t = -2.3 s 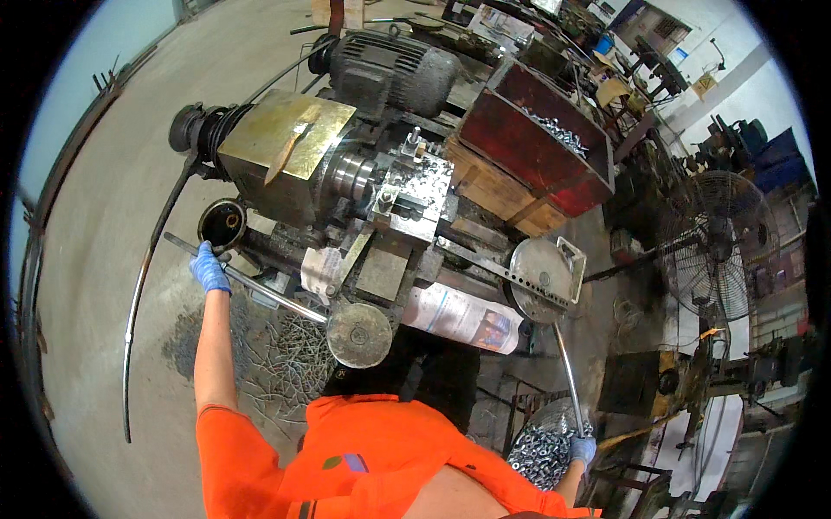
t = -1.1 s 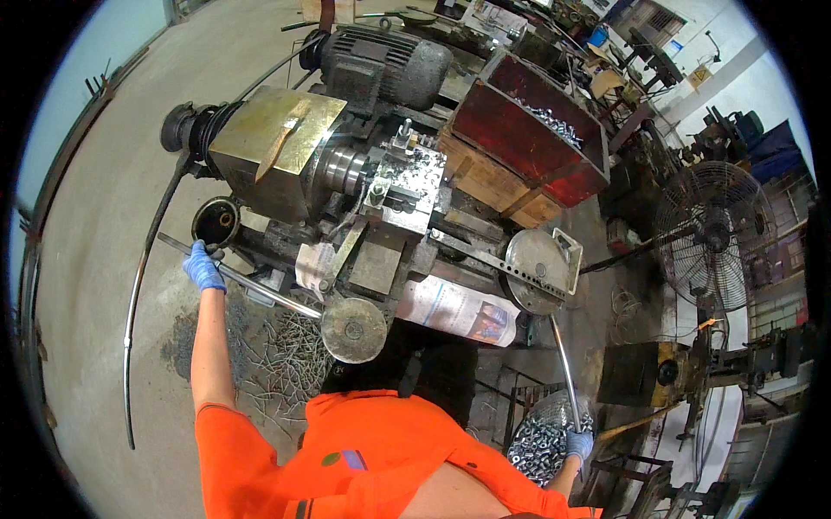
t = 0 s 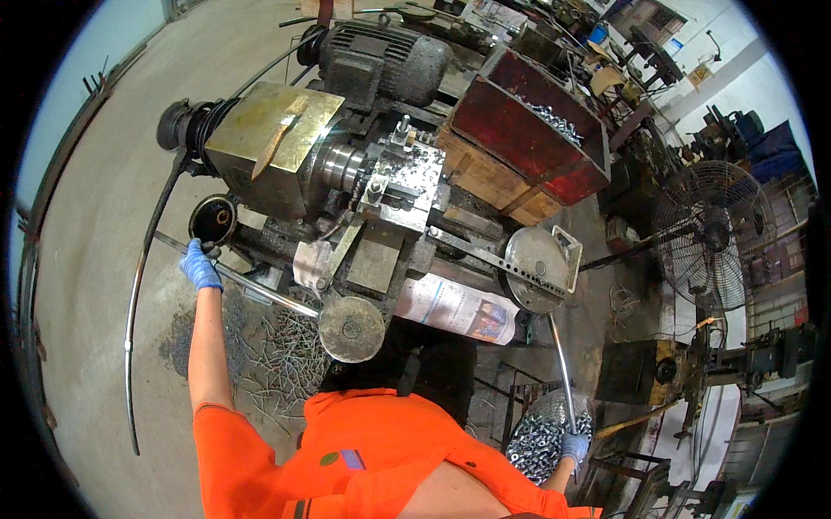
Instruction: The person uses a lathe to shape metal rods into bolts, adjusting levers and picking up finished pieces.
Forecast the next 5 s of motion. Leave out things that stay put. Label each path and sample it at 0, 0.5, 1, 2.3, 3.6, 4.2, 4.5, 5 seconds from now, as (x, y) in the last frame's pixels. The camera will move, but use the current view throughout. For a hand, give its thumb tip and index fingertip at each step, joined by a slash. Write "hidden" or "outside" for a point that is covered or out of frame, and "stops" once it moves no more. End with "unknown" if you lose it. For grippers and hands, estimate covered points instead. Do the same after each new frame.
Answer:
steel carriage feed lever with disc: (565, 370) (564, 370) (563, 372) (560, 376) (587, 306) (601, 306) stops
left hand: (196, 237)/(200, 240) (196, 237)/(199, 240) (195, 237)/(199, 239) (194, 238)/(199, 239) (198, 242)/(205, 244) (246, 283)/(236, 281) (267, 280)/(258, 288) (253, 294)/(247, 293)
right hand: (566, 430)/(578, 439) (565, 432)/(575, 439) (563, 437)/(574, 440) (561, 439)/(567, 443) (598, 311)/(608, 308) (544, 354)/(554, 355) (522, 356)/(528, 358) (536, 303)/(543, 301)

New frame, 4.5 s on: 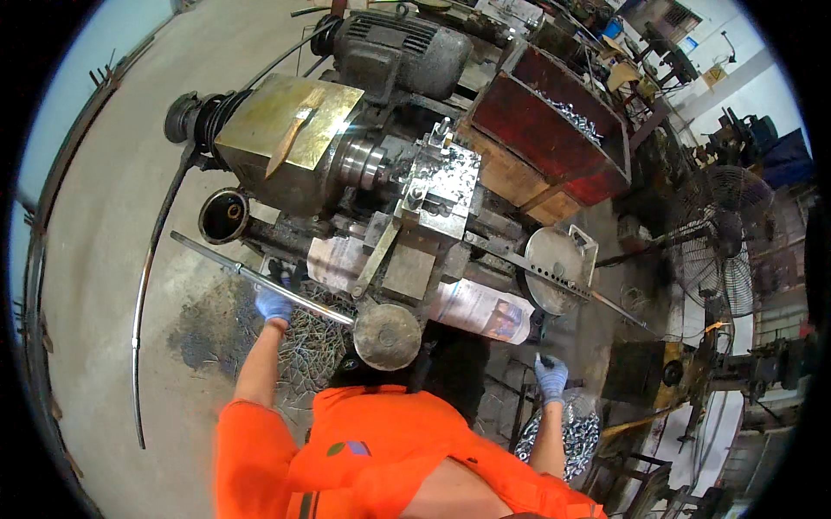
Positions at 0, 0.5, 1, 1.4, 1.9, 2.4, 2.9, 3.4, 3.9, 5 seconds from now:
long curved steel clamp lever: (143, 283) (143, 283) (143, 283) (151, 265) (183, 253) (185, 240) (181, 239) (172, 284) stops
wooden-handled brush: (293, 132) (293, 132) (293, 132) (293, 132) (293, 132) (293, 132) (293, 132) (294, 129) (290, 135) (376, 204)
small steel bolt blank: (386, 173) (386, 173) (386, 173) hidden hidden hidden (500, 154) hidden hidden hidden
left hand: (283, 276)/(273, 283) (269, 290)/(262, 289) (134, 277)/(128, 275) (153, 281)/(145, 298) (195, 304)/(184, 318) (189, 303)/(178, 315) (181, 300)/(172, 302) (283, 167)/(267, 138) (274, 174)/(269, 149) (371, 225)/(371, 204)
right hand: (539, 356)/(545, 358) (559, 307)/(565, 305) (423, 181)/(434, 172) (371, 184)/(392, 179) (366, 189)/(396, 182) (362, 188)/(380, 178) (482, 161)/(499, 163) (515, 243)/(530, 224) (516, 310)/(524, 300) (518, 328)/(525, 318)

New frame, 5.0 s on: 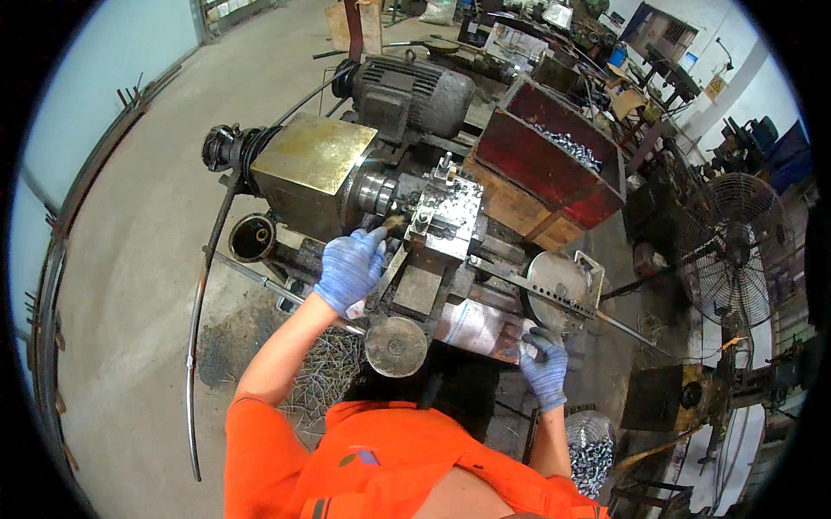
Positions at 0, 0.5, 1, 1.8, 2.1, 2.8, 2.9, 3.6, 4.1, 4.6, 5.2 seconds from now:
long curved steel clamp lever: (201, 288) (201, 288) (201, 288) (201, 288) (201, 288) (201, 288) (201, 288) (201, 288) (206, 280) (201, 296) (167, 271)
wooden-handled brush: (387, 228) (324, 164) stops
small steel bolt blank: hidden hidden hidden hidden (576, 431) (486, 317) (481, 316) (415, 258) (401, 206) stops
left hand: (382, 246)/(383, 229) (310, 194)/(309, 175) (304, 259)/(296, 249) (301, 267)/(296, 274) (309, 265)/(303, 271) (469, 301)/(481, 323) (465, 302)/(480, 319) (378, 285)/(376, 276) (201, 309)/(193, 303) (202, 340)/(192, 341) (145, 303)/(141, 293)
right hand: (521, 346)/(528, 337) (535, 354)/(542, 349) (614, 403)/(611, 410) (578, 433)/(582, 441) (577, 426)/(579, 437) (469, 355)/(476, 335) (465, 352)/(470, 332) (414, 296)/(419, 275) (391, 224)/(407, 218) (379, 220)/(404, 207) (385, 216)/(411, 215)

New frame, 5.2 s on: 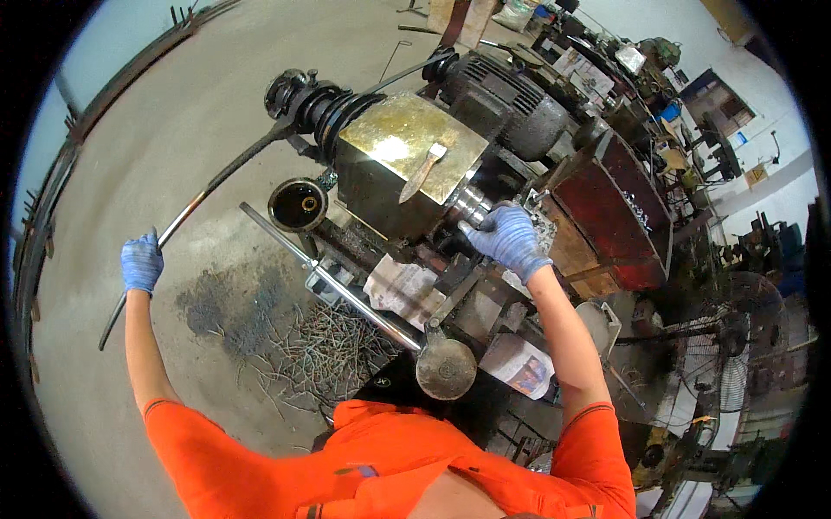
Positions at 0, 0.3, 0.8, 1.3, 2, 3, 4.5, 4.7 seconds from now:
long curved steel clamp lever: (186, 214) (189, 239) stops
steel carriage feed lever with disc: (626, 387) (626, 387) (632, 389) (615, 387) (573, 429) stops
steel tool carriage block: (530, 240) (530, 240) (530, 240) (501, 233) (492, 230) (483, 220) stops
left hand: (152, 246)/(150, 233) (232, 239)/(222, 231) (302, 270)/(297, 265) (254, 224)/(255, 225) (274, 217)/(276, 221) (281, 218)/(285, 225) stops
right hand: (464, 230)/(486, 234) (509, 231)/(522, 230) (608, 354)/(613, 354) (613, 395)/(623, 394) (570, 485)/(573, 490) (567, 487)/(570, 492) (561, 488)/(569, 494) (559, 491)/(564, 498)

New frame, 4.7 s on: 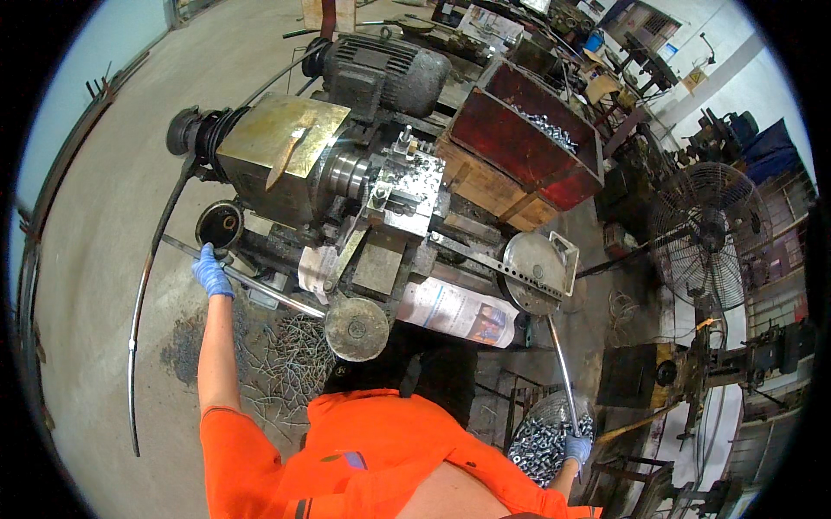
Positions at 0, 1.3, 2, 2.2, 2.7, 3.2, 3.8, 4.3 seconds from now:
steel carriage feed lever with disc: (565, 372) (562, 373) (561, 375) (561, 376) (560, 378) (559, 377) (574, 357) (590, 292)
right hand: (570, 435)/(579, 441) (566, 439)/(574, 444) (564, 438)/(572, 445) (563, 439)/(570, 445) (560, 440)/(570, 445) (563, 436)/(569, 444) (578, 363)/(590, 359) (578, 298)/(599, 288)

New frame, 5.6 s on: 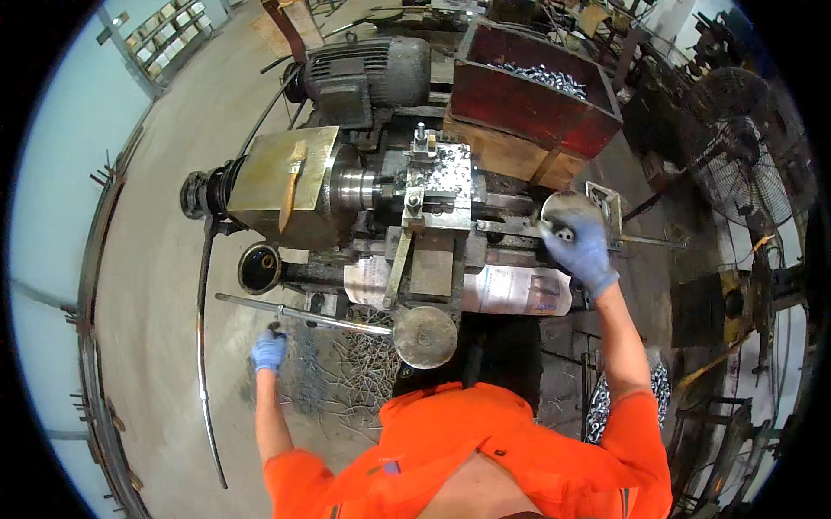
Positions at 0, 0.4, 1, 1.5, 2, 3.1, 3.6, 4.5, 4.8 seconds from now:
long curved steel clamp lever: (200, 331) (203, 333) (221, 302) (221, 297) (221, 291) (221, 354) (221, 354) hidden hidden
wooden-handled brush: (292, 184) (292, 184) (292, 184) (292, 184) (292, 184) (386, 206) (298, 191) (273, 182) (273, 182)
small steel bolt blank: (383, 189) hidden hidden hidden (521, 159) hidden hidden hidden hidden
left hand: (278, 330)/(272, 323) (197, 362)/(197, 370) (223, 359)/(233, 373) (228, 338)/(231, 352) (239, 332)/(221, 328) (389, 225)/(384, 210) (301, 213)/(294, 198) (317, 297)/(314, 286) (313, 296)/(311, 287)
right hand: (535, 227)/(545, 219) (365, 214)/(393, 200) (360, 217)/(373, 200) (359, 206)/(371, 189) (522, 159)/(542, 161) (538, 317)/(542, 305) (561, 319)/(565, 311) (631, 375)/(639, 386) (630, 368)/(639, 373)

